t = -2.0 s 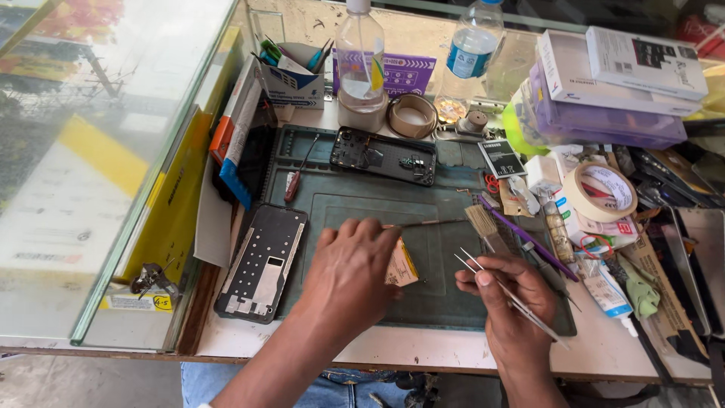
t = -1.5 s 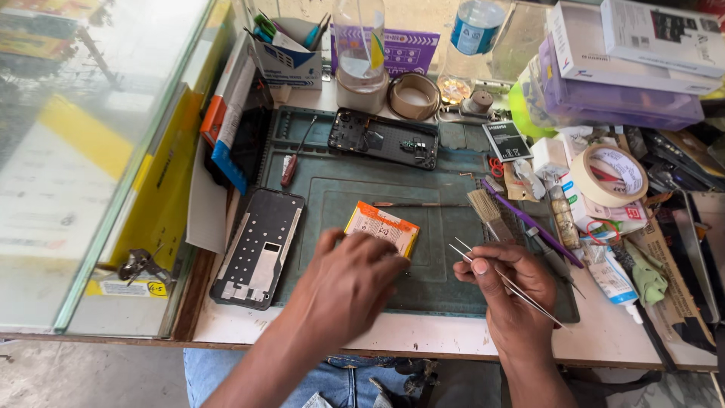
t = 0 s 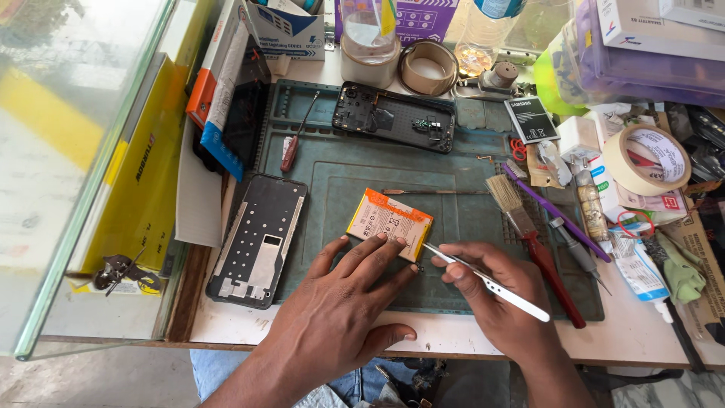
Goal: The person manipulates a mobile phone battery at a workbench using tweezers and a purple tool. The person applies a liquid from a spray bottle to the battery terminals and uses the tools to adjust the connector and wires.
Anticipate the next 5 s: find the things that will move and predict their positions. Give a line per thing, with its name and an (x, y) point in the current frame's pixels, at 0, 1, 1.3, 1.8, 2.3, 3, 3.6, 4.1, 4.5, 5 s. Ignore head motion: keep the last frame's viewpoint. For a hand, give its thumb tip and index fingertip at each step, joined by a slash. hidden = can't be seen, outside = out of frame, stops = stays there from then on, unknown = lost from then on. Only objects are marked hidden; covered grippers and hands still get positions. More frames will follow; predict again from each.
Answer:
metal tweezers: (488, 283) (485, 288) (483, 289) (480, 293) (506, 290) (498, 294) (497, 292) (488, 297) stops
left hand: (412, 334)/(409, 265) (408, 331)/(410, 268) (407, 333)/(414, 264) (413, 330)/(417, 265) (430, 348)/(409, 269) (442, 369)/(411, 272) (437, 365)/(399, 279) (433, 373)/(397, 280) stops
right hand: (452, 270)/(448, 251) (450, 269)/(442, 253) (449, 269)/(438, 254) (445, 276)/(436, 261) (467, 274)/(460, 259) (456, 282)/(453, 273) (456, 281)/(452, 271) (447, 291)/(444, 278) stops

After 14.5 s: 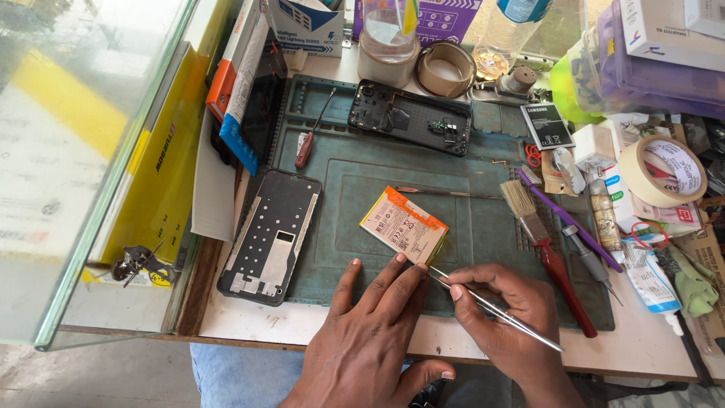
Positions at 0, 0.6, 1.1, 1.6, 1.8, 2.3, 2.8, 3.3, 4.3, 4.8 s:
phone battery with orange and yellow edges: (403, 226) (404, 228) (411, 237) (412, 239) (418, 255) (416, 270) (440, 280) (443, 282) stops
metal tweezers: (495, 309) (514, 297) (519, 287) (525, 288) (520, 277) (513, 272) (513, 284) (511, 290) (531, 290) (521, 290)
left hand: (455, 376)/(416, 282) (449, 370)/(413, 287) (406, 270)/(445, 194) (437, 250)/(417, 209) (452, 241)/(426, 226) (432, 230)/(426, 238) (456, 268)/(451, 262) (442, 281)/(459, 265) (463, 277)/(467, 266) (460, 279)/(467, 267)
right hand: (453, 293)/(454, 279) (477, 279)/(478, 264) (486, 269)/(481, 250) (480, 279)/(481, 253) (471, 273)/(474, 244) (463, 262)/(469, 242) (471, 270)/(471, 259) (467, 275)/(466, 260) (494, 273)/(481, 256) (481, 270)/(481, 261)

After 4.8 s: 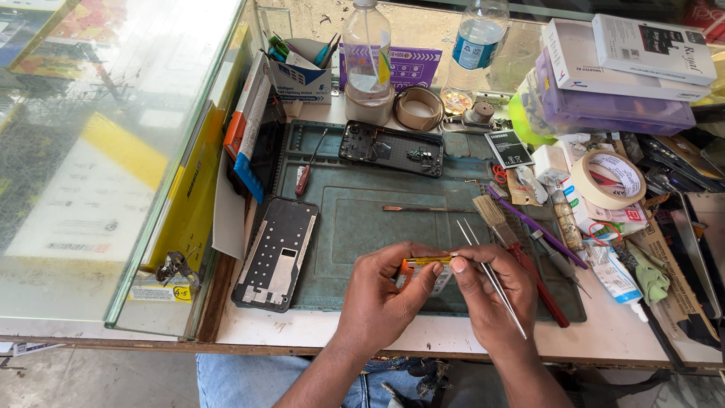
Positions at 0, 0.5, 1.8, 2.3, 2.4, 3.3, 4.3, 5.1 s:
metal tweezers: (493, 279) (486, 273) (475, 254) stops
left hand: (437, 268)/(442, 259) (436, 267)/(430, 249) (433, 263)/(432, 258) (431, 261)/(431, 254) (429, 263)/(432, 257) (406, 259)/(426, 250) (425, 262)/(429, 258) (420, 279)/(432, 276)
right hand: (459, 266)/(459, 259) (471, 263)/(473, 244) (466, 261)/(456, 248) (460, 269)/(458, 249) (456, 271)/(458, 247) (447, 265)/(446, 242) (448, 252)/(454, 250) (446, 278)/(451, 263)

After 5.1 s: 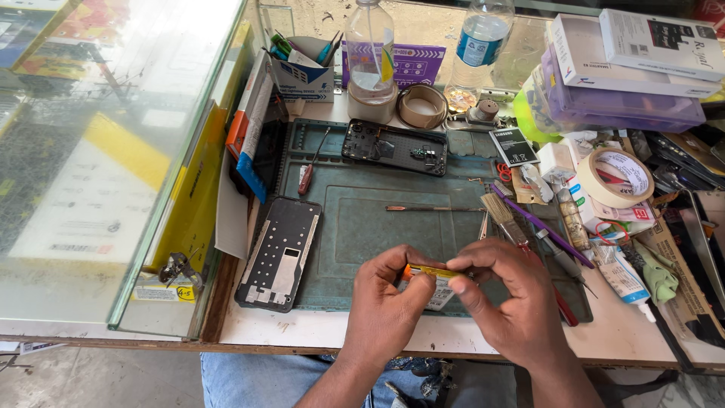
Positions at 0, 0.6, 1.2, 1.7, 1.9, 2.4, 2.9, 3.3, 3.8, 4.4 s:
left hand: (423, 280)/(436, 277) (446, 278)/(438, 287) (448, 275)/(432, 283) (444, 279)/(434, 284) (439, 279)/(435, 278) (442, 274)/(430, 283) (452, 283)/(438, 285) (439, 279)/(433, 271) (428, 280)/(426, 278) (428, 273)/(427, 259)

